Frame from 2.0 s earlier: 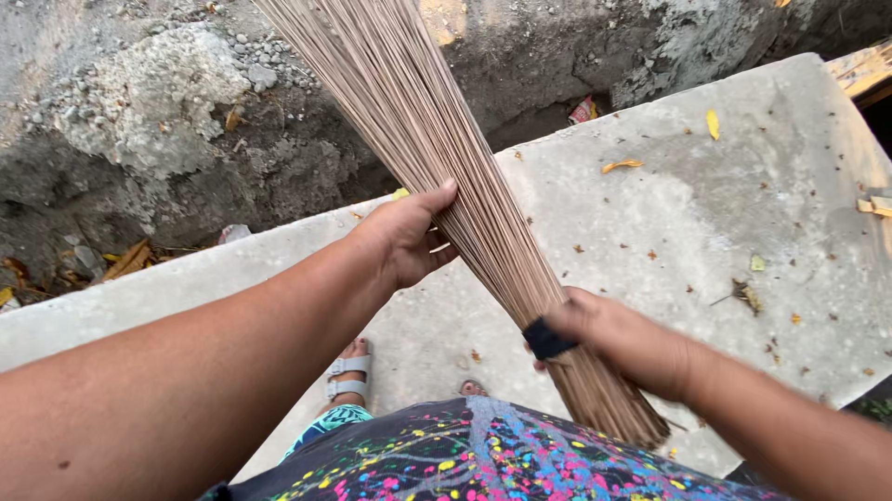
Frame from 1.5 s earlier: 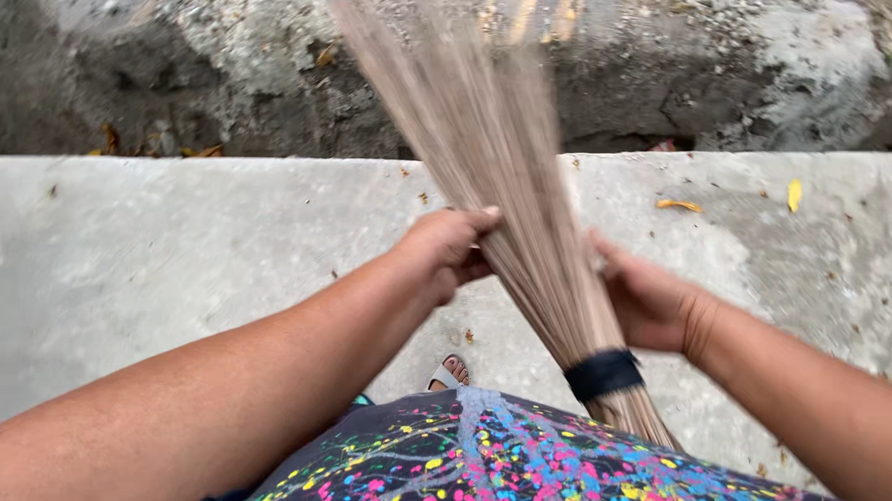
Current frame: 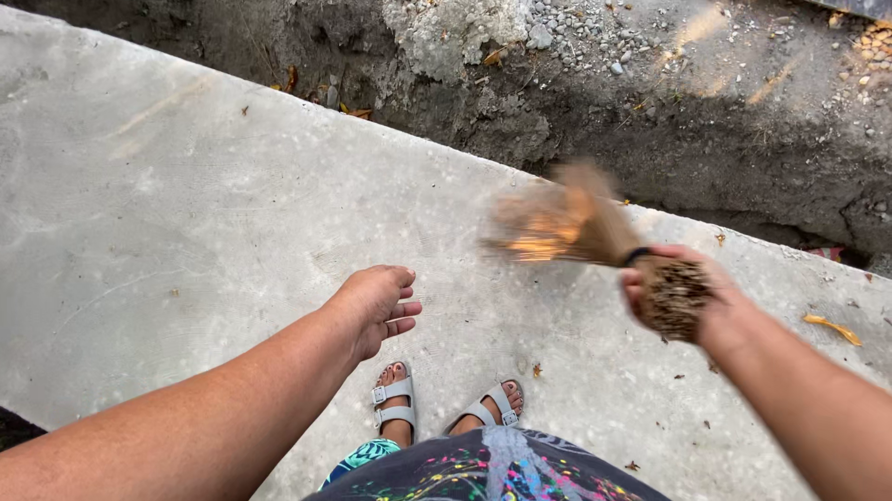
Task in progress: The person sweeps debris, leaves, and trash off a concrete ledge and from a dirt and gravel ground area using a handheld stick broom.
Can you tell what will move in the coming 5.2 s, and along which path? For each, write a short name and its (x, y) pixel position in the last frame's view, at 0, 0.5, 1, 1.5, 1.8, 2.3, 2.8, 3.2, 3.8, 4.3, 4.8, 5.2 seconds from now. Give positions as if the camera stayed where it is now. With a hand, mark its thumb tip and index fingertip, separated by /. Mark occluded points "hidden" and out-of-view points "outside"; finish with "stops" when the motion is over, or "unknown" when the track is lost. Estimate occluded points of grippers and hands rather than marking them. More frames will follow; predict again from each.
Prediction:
stick broom with black band: (599, 239) (516, 279) (692, 222) (32, 252) (261, 174) (35, 128) outside (96, 12) outside outside (214, 70) (197, 57)
left hand: (409, 276)/(407, 277) (430, 297)/(429, 294) (376, 271)/(384, 262) (90, 226)/(105, 232) (51, 234)/(69, 243) (26, 184)/(50, 193) (43, 109)/(62, 120) (104, 50)/(119, 58) (30, 48)/(54, 59) (21, 51)/(45, 60) stops
right hand: (651, 245)/(632, 257) (579, 305)/(552, 326) (702, 206)/(684, 211) (83, 232)/(78, 266) (300, 143)/(292, 170) (83, 117)/(97, 155) outside/(224, 24) (144, 1)/(143, 32) (110, 8)/(109, 40) (152, 34)/(168, 53) (214, 108)/(252, 117) (174, 112)/(223, 122)

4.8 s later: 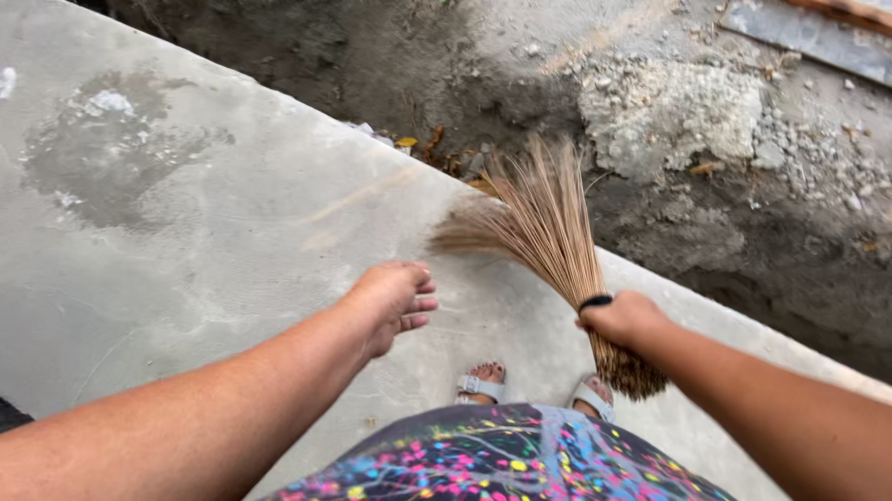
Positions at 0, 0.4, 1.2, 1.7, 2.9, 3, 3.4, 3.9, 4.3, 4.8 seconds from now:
stick broom with black band: (564, 262) (596, 278) (437, 306) (560, 276) outside outside outside outside outside outside
left hand: (426, 271)/(429, 270) (435, 282)/(439, 278) (408, 305)/(414, 298) (400, 321)/(404, 319) (865, 421)/(832, 410) outside/(876, 454) outside outside outside outside
right hand: (578, 321)/(609, 328) (584, 360)/(618, 362) (499, 408)/(517, 370) (588, 340)/(624, 338) outside outside outside outside outside outside

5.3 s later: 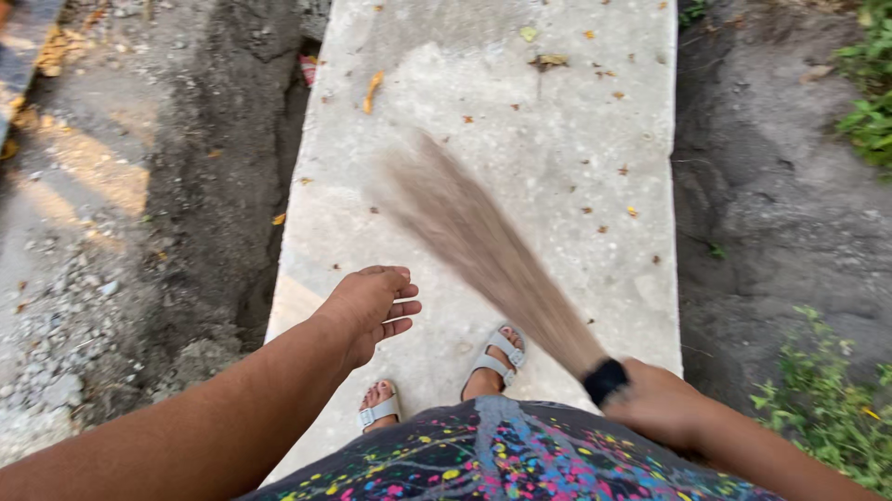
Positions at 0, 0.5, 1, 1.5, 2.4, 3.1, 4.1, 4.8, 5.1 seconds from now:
stick broom with black band: (527, 295) (626, 271) (761, 324) (583, 188) (516, 129) (504, 69) outside outside outside
curled thin orange leaf: (371, 92) (371, 92) (371, 92) (371, 92) (371, 92) (371, 92) outside hidden hidden
small light green leaf: (528, 32) (528, 32) (528, 32) (528, 32) (528, 32) (528, 32) (528, 32) (528, 32) (252, 42)
dried brown leaf with stem: (549, 61) (549, 61) (549, 61) (549, 61) (549, 61) (549, 61) outside hidden hidden
left hand: (403, 281)/(409, 275) (464, 248)/(465, 249) (490, 230)/(489, 232) (498, 199)/(499, 205) (457, 114)/(458, 124) (435, 82)/(439, 93) (538, 15)/(532, 29) outside outside
right hand: (608, 412)/(614, 390) (594, 295)/(599, 316) (766, 380)/(756, 400) (644, 309)/(656, 286) (570, 214)/(594, 192) (521, 88)/(524, 111) (605, 24)/(606, 44) outside/(672, 6) outside

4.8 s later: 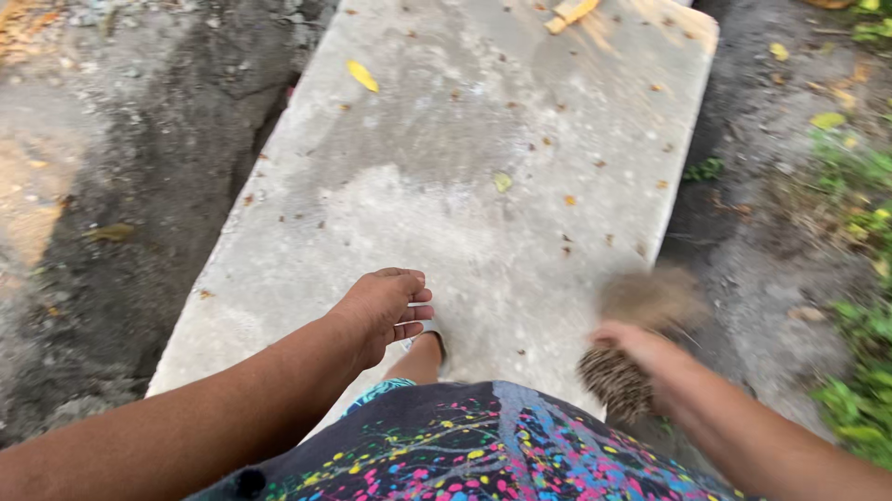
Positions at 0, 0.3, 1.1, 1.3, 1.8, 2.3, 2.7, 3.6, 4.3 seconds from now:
stick broom with black band: (638, 327) (421, 219) (550, 236) (485, 184) (740, 225) (448, 107) (819, 130) (798, 5) outside
small light green leaf: (502, 182) (163, 151) (116, 171) stops
left hand: (417, 284)/(423, 279) (397, 229)/(407, 231) (478, 207)/(473, 233) (528, 217)/(520, 267) (456, 179)/(459, 196) (463, 138)/(462, 159) (561, 96)/(553, 117) (562, 10)/(561, 31) outside
right hand: (592, 341)/(591, 358) (507, 318)/(517, 281) (543, 223)/(529, 244) (509, 285)/(515, 280) (688, 200)/(676, 211) (529, 177)/(525, 167) (763, 134)/(756, 150) (775, 33)/(777, 49) outside

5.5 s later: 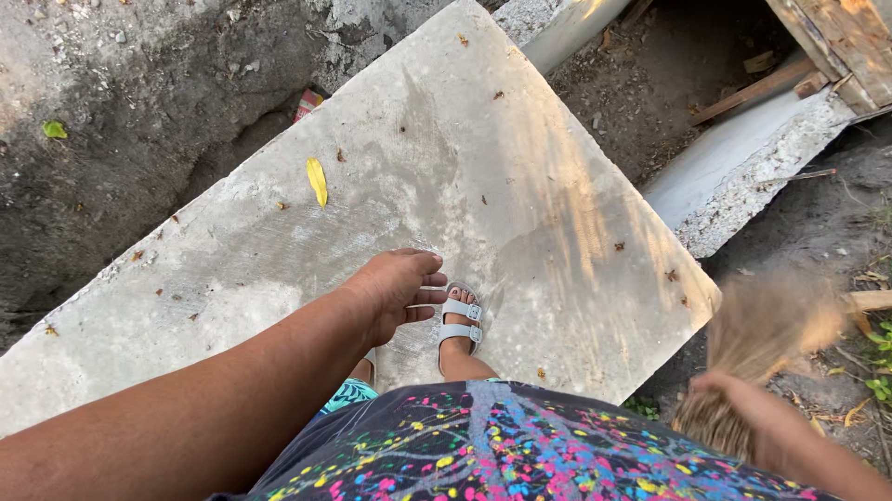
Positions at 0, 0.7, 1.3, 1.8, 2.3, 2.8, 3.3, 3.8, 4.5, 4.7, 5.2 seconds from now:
stick broom with black band: (746, 362) (579, 189) (372, 67) (221, 144) (29, 36) (242, 168) (89, 29) (149, 223) (73, 479) outside outside
left hand: (437, 260)/(441, 263) (416, 213)/(423, 220) (270, 181)/(287, 189) (200, 159)/(221, 181) outside/(48, 50) (236, 293)/(269, 282) (231, 328)/(249, 319) (196, 460)/(221, 438) outside/(181, 500) outside/(126, 496) outside/(5, 441)
right hand: (694, 384)/(693, 400) (645, 323)/(662, 293) (424, 129)/(436, 143) (233, 189)/(252, 211) outside/(136, 66) (214, 122)/(251, 121) (86, 20)/(148, 56) (116, 164)/(161, 169) (20, 416)/(75, 414) outside outside

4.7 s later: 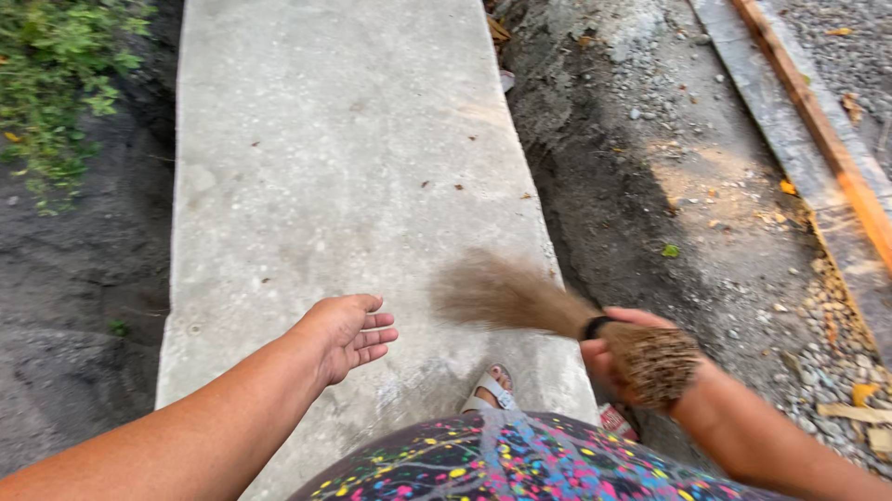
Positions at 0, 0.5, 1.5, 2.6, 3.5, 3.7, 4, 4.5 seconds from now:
stick broom with black band: (557, 312) (588, 240) (389, 116) (645, 94) outside outside outside outside
left hand: (378, 300)/(384, 306) (466, 252)/(465, 259) (369, 99)/(375, 113) (476, 35)/(476, 49) outside outside outside outside
right hand: (611, 308)/(603, 340) (633, 247)/(618, 272) (419, 116)/(412, 135) (677, 100)/(650, 114) outside outside outside outside

